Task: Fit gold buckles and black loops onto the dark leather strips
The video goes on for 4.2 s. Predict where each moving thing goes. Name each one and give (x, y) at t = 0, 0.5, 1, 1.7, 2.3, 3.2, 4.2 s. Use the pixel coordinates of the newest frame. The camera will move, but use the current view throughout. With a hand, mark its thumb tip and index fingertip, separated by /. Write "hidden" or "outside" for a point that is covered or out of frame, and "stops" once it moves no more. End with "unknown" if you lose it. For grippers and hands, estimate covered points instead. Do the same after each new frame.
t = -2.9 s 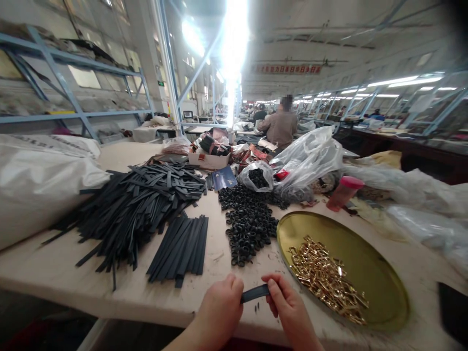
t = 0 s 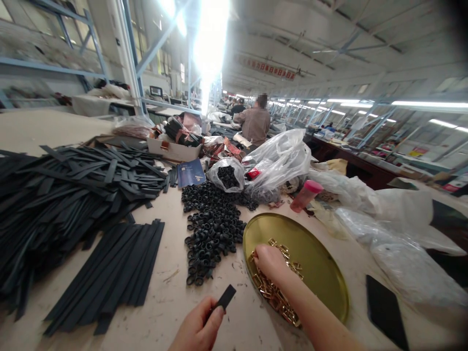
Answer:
dark leather strip: (224, 300) (212, 291) (210, 310) (212, 344) outside (183, 321) outside
gold buckle: hidden (224, 300) (221, 316) (218, 339) outside (176, 322) hidden
left hand: (224, 307)/(221, 318) (225, 295)/(215, 303) (214, 319)/(213, 330) (220, 348)/outside outside (188, 321)/(178, 333) outside
right hand: (259, 255)/(258, 260) (231, 307)/(227, 312) (222, 343)/(219, 298) (225, 335)/(225, 325) outside (188, 314)/(191, 330) (226, 344)/(224, 335)

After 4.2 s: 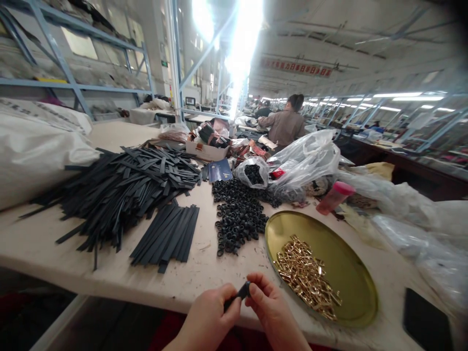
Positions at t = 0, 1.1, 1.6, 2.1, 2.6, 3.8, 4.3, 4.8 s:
dark leather strip: (234, 298) (233, 291) (246, 312) (247, 312) (231, 273) (232, 268) stops
gold buckle: hidden (247, 288) hidden hidden hidden (259, 271) stops
dark leather strip: hidden hidden hidden hidden (189, 237) (214, 284) (219, 282) (237, 303)
small black loop: hidden hidden hidden hidden hidden hidden (247, 244) (256, 267)
small black loop: (246, 289) hidden hidden hidden hidden (255, 271) stops
left hand: (237, 298)/(236, 312) (239, 291)/(236, 293) (246, 319)/(250, 311) (244, 318)/(244, 336) (196, 229)/(192, 229) (213, 277)/(210, 276) (218, 282)/(222, 276) (238, 315)/(246, 295)
right hand: (252, 286)/(249, 284) (246, 284)/(244, 294) (251, 310)/(251, 315) (252, 311)/(249, 316) (248, 267)/(249, 266) (243, 241)/(241, 242) (246, 243)/(248, 248) (258, 264)/(258, 268)

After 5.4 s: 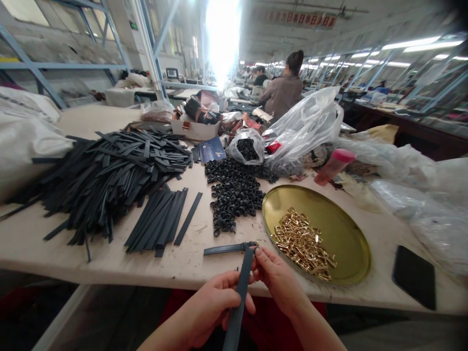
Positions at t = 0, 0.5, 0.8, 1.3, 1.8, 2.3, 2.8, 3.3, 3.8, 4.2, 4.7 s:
dark leather strip: (240, 297) (238, 266) (232, 272) (238, 275) (247, 268) (242, 254) (237, 256) (231, 250) (235, 255) (231, 268) (240, 270)
small black loop: (254, 250) (253, 253) (249, 254) (243, 270) (248, 267) hidden hidden hidden hidden hidden hidden
gold buckle: hidden hidden hidden hidden hidden hidden (271, 221) (242, 255) (242, 261) (236, 265) (234, 275)
left hand: (243, 305)/(256, 285) (235, 270)/(244, 274) (231, 282)/(243, 271) (240, 275)/(244, 290) (245, 277)/(249, 285) (241, 257)/(245, 263) (241, 258)/(242, 266) (240, 257)/(238, 262) (234, 262)/(238, 271) (238, 271)/(241, 278) (240, 276)/(235, 283)
right hand: (257, 250)/(249, 257) (257, 250)/(248, 247) (252, 253)/(246, 252) (246, 269)/(240, 261) (251, 266)/(245, 266) (274, 229)/(272, 231) (276, 222)/(275, 226) (244, 267)/(238, 247) (243, 259)/(242, 254) (239, 262)/(239, 264) (242, 264)/(240, 275)

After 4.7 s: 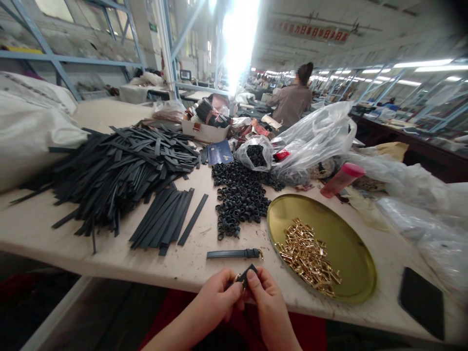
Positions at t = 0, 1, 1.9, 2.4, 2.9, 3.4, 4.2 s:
dark leather strip: (246, 277) (231, 275) (218, 246) (237, 278) (245, 278) (239, 271) (241, 319)
gold buckle: (240, 281) (235, 279) hidden hidden hidden hidden (254, 302)
small black loop: hidden hidden (241, 232) (246, 267) (249, 272) (251, 278) hidden
left hand: (246, 283)/(240, 290) (239, 287)/(233, 295) (225, 251)/(222, 260) (244, 271)/(239, 281) (248, 274)/(247, 286) (240, 281)/(241, 267) (245, 311)/(242, 307)
right hand: (248, 271)/(245, 281) (239, 281)/(245, 283) (242, 235)/(235, 234) (249, 266)/(238, 262) (255, 268)/(251, 275) (258, 269)/(246, 279) (253, 312)/(253, 312)

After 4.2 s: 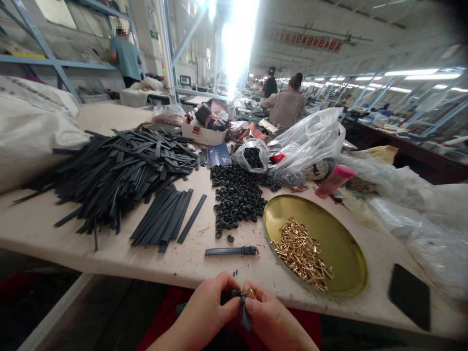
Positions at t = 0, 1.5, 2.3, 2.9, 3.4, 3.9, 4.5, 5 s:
dark leather strip: (235, 296) (241, 296) (247, 291) (229, 260) stops
small black loop: hidden (240, 296) (242, 273) (243, 261) (246, 259) stops
gold buckle: (249, 292) hidden hidden hidden (258, 261) stops
small black loop: hidden (251, 292) (248, 272) (247, 261) (252, 260) stops
dark leather strip: (192, 218) (192, 218) (192, 218) (192, 218) (208, 223) (232, 256) (224, 250) (223, 280)
small black loop: hidden hidden hidden hidden hidden hidden (254, 217) (253, 239)
left hand: (241, 301)/(239, 298) (239, 303)/(245, 300) (244, 292)/(241, 316) (223, 238)/(220, 240) (204, 230)/(205, 233) (225, 271)/(227, 266) (220, 263)/(224, 260) (227, 265)/(238, 280)
right hand: (247, 300)/(248, 301) (246, 293)/(248, 296) (255, 282)/(248, 288) (250, 262)/(249, 260) (266, 262)/(261, 254) (261, 235)/(258, 233) (254, 221)/(255, 218) (254, 235)/(248, 230)

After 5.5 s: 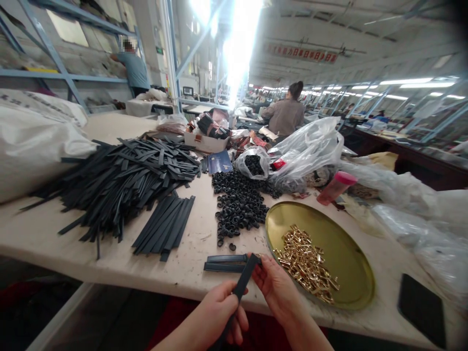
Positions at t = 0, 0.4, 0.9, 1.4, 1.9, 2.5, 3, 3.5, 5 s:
dark leather strip: (238, 292) (241, 287) (239, 280) (250, 280) (247, 268) (267, 278) (253, 292) (253, 285) (243, 288)
small black loop: (259, 260) (256, 258) (242, 273) (241, 284) hidden hidden hidden hidden hidden
gold buckle: hidden hidden hidden hidden (285, 258) (279, 265) (259, 285) (253, 294) (239, 283)
left hand: (239, 301)/(247, 294) (240, 300)/(247, 296) (241, 280)/(243, 297) unknown
right hand: (261, 257)/(259, 257) (260, 254)/(258, 255) (247, 271)/(245, 266) (248, 284)/(241, 279) (288, 256)/(289, 262) (284, 262)/(284, 270) (264, 280)/(265, 281) (257, 282)/(251, 286) (244, 290)/(245, 295)

